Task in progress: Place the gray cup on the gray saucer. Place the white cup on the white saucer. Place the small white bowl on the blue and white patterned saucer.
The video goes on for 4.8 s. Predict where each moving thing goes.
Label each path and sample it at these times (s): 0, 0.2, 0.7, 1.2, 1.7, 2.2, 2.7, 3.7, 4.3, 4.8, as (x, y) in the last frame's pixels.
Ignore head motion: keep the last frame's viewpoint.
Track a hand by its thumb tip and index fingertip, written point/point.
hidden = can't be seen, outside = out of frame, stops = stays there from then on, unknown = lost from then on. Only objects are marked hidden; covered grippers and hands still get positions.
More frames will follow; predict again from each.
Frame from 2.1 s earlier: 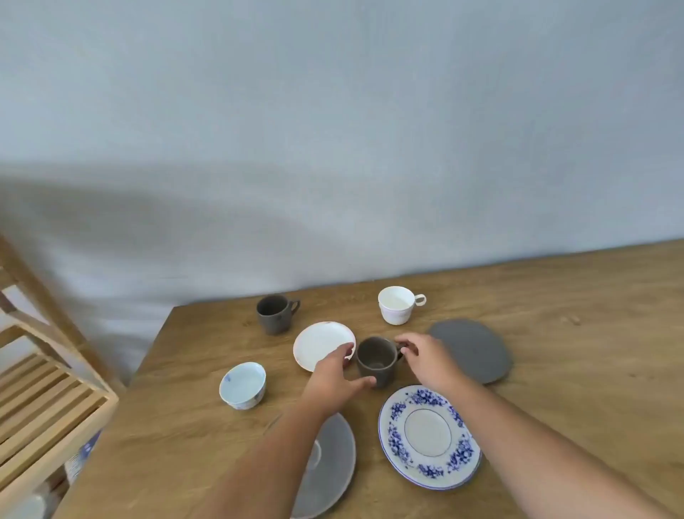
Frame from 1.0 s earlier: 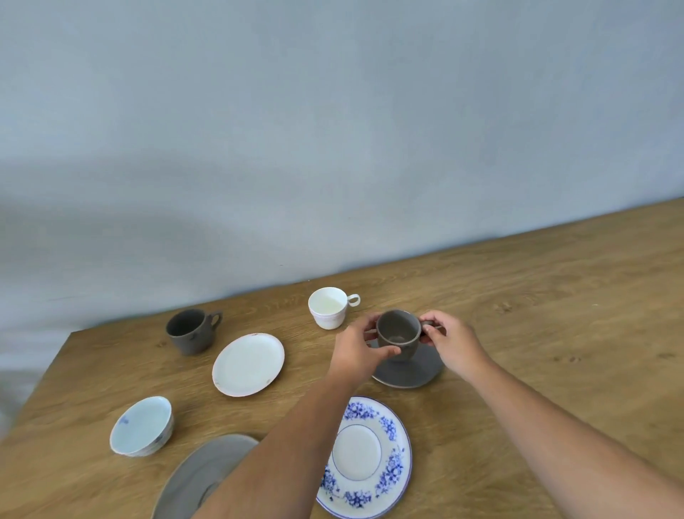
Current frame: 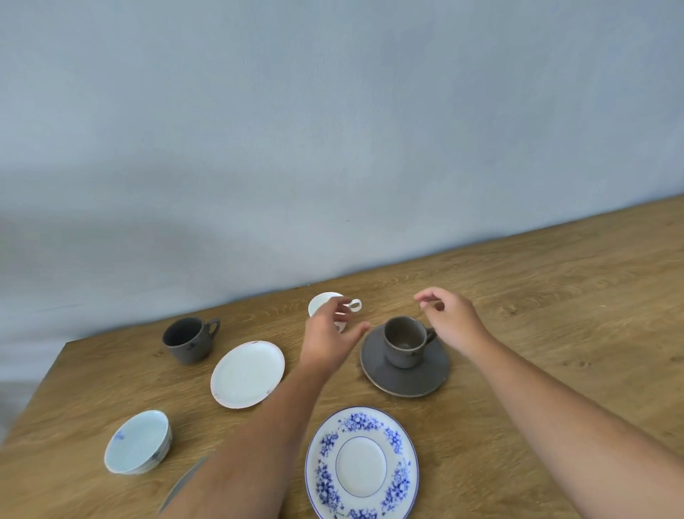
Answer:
white cup: (325, 304) (325, 304) (329, 312) (274, 324) (239, 360) stops
small white bowl: (138, 442) (138, 442) (138, 442) (138, 442) (138, 442) (138, 442) (138, 442) (236, 426) (355, 456) (345, 468)
left hand: (369, 323)/(351, 300) (336, 309)/(313, 282) (332, 328)/(316, 299) (276, 345)/(257, 308) (239, 387)/(225, 347) (238, 379)/(210, 332) (124, 446)/(99, 400) (229, 460)/(222, 405) (348, 486)/(342, 423) (321, 473)/(307, 396)
right hand: (424, 304)/(413, 300) (377, 295)/(370, 287) (356, 310)/(353, 309) (299, 320)/(297, 320) (264, 354)/(263, 351) (275, 352)/(270, 334) (187, 422)/(181, 394) (259, 455)/(249, 407) (374, 488)/(365, 433) (383, 463)/(383, 394)

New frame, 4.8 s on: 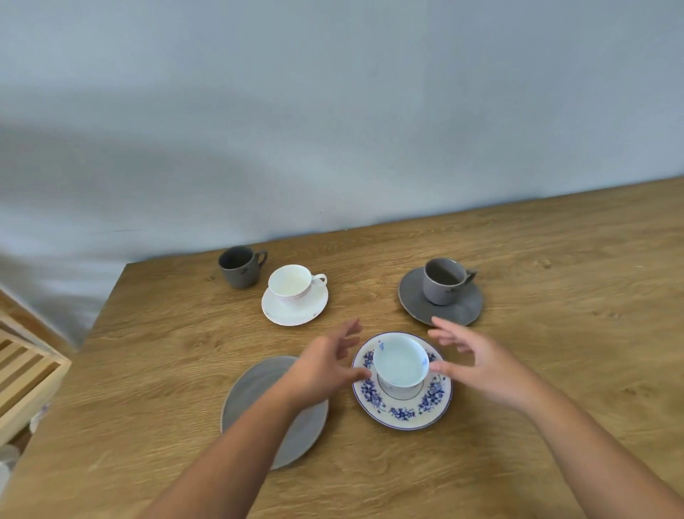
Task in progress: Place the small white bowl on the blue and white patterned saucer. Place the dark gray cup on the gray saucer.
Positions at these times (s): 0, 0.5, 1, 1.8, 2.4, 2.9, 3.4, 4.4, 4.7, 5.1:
dark gray cup: (239, 266) (239, 266) (239, 264) (230, 319) (267, 389) (274, 389) (274, 389) (268, 391) (253, 396) (153, 433)
gray saucer: (267, 405) (267, 405) (267, 405) (267, 405) (267, 405) (267, 405) (267, 405) (273, 421) (262, 427) (179, 460)
left hand: (370, 376)/(356, 316) (247, 250)/(230, 224) (248, 281)/(236, 254) (230, 350)/(221, 300) (264, 430)/(257, 367) (253, 425)/(235, 367) (230, 419)/(226, 408) (226, 420)/(220, 414) (209, 426)/(206, 416) (101, 496)/(100, 482)
right hand: (427, 370)/(427, 318) (285, 253)/(284, 237) (262, 258)/(258, 256) (264, 313)/(248, 307) (296, 389)/(282, 383) (316, 398)/(310, 392) (313, 412)/(317, 391) (304, 393)/(311, 387) (292, 397)/(296, 393) (204, 417)/(209, 412)

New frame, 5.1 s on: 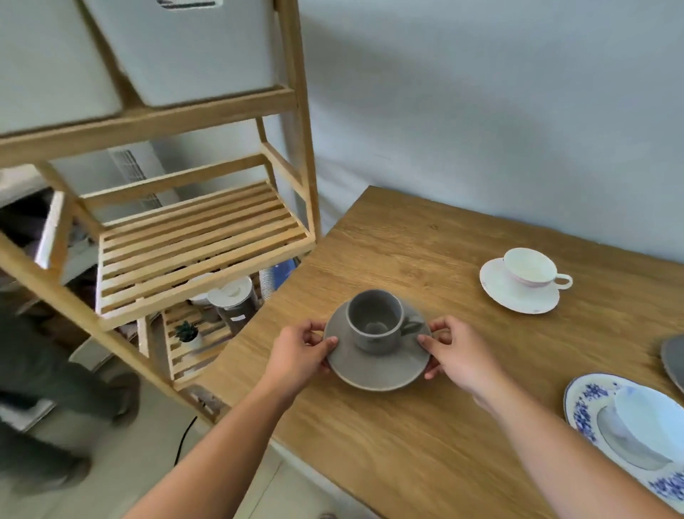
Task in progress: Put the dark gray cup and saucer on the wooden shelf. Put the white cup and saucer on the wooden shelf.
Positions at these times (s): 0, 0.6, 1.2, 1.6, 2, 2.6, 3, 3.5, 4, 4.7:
dark gray cup: (376, 320) (194, 305) (159, 260) (154, 234) (152, 224) (148, 222) (146, 215) stops
gray saucer: (377, 351) (199, 332) (164, 281) (162, 253) (159, 241) (154, 239) (152, 232) stops
left hand: (334, 338)/(333, 329) (148, 327)/(151, 320) (124, 278)/(125, 273) (123, 251)/(121, 250) (122, 239)/(123, 241) (146, 249)/(120, 243) (141, 241)/(121, 235) (140, 239)/(121, 232) (179, 242)/(172, 224) (436, 263)/(439, 255)
right hand: (417, 334)/(419, 332) (233, 309)/(236, 309) (191, 260)/(191, 259) (184, 236)/(186, 235) (179, 224)/(183, 225) (169, 243)/(182, 220) (163, 236)/(180, 213) (163, 234)/(182, 211) (211, 228)/(217, 210) (537, 280)/(526, 280)

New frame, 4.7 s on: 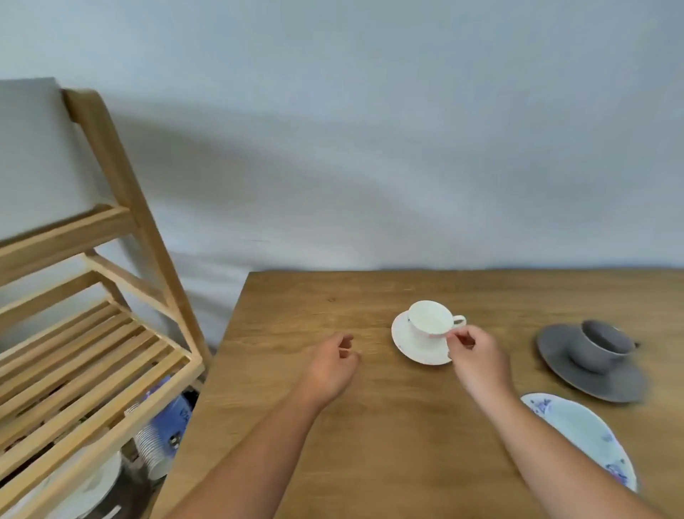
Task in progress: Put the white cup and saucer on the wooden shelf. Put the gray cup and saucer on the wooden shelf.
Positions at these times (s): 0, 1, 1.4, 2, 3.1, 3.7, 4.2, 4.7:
white cup: (431, 321) (393, 311) (212, 358) outside outside outside stops
white saucer: (423, 340) (394, 332) (216, 384) outside outside outside stops
left hand: (359, 350)/(356, 336) (358, 333)/(361, 329) (167, 394)/(175, 387) outside outside (165, 376)/(168, 372) (480, 346)/(478, 343) (549, 340)/(535, 337)
right hand: (451, 338)/(442, 340) (422, 323)/(418, 318) (250, 362)/(249, 357) outside outside (254, 350)/(240, 351) (606, 361)/(596, 359) (650, 377)/(647, 380)

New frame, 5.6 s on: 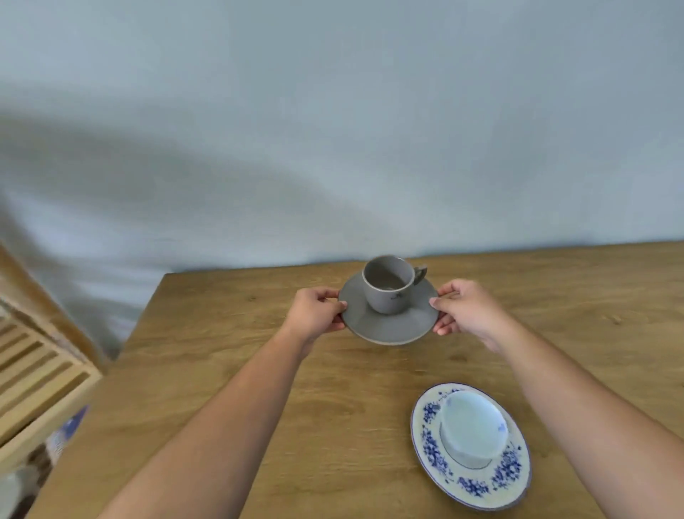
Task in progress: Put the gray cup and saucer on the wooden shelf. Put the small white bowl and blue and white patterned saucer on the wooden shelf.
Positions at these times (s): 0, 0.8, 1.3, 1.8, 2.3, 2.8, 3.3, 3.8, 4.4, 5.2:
gray cup: (389, 285) outside outside outside outside outside stops
gray saucer: (389, 311) outside outside outside outside outside stops
left hand: (343, 305)/(347, 297) outside outside outside outside outside outside outside outside outside
right hand: (430, 301)/(433, 299) (13, 415)/(23, 412) (0, 370)/(2, 367) outside/(5, 361) outside outside outside outside outside (21, 472)/(20, 464)

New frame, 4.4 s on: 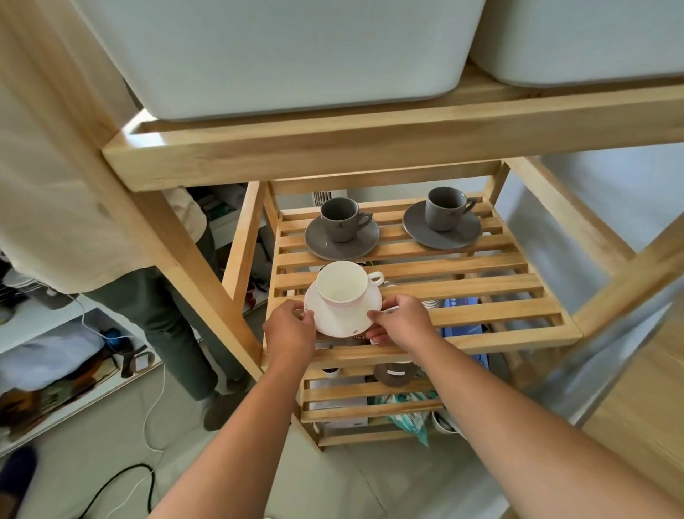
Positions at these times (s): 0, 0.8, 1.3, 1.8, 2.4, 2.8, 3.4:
small white bowl: hidden hidden hidden hidden hidden outside (483, 294)
blue and white patterned saucer: hidden hidden hidden hidden hidden outside (478, 313)
left hand: (309, 308)/(303, 301) (577, 427)/(581, 420) unknown
right hand: (371, 312)/(376, 307) (675, 484)/(681, 475) unknown

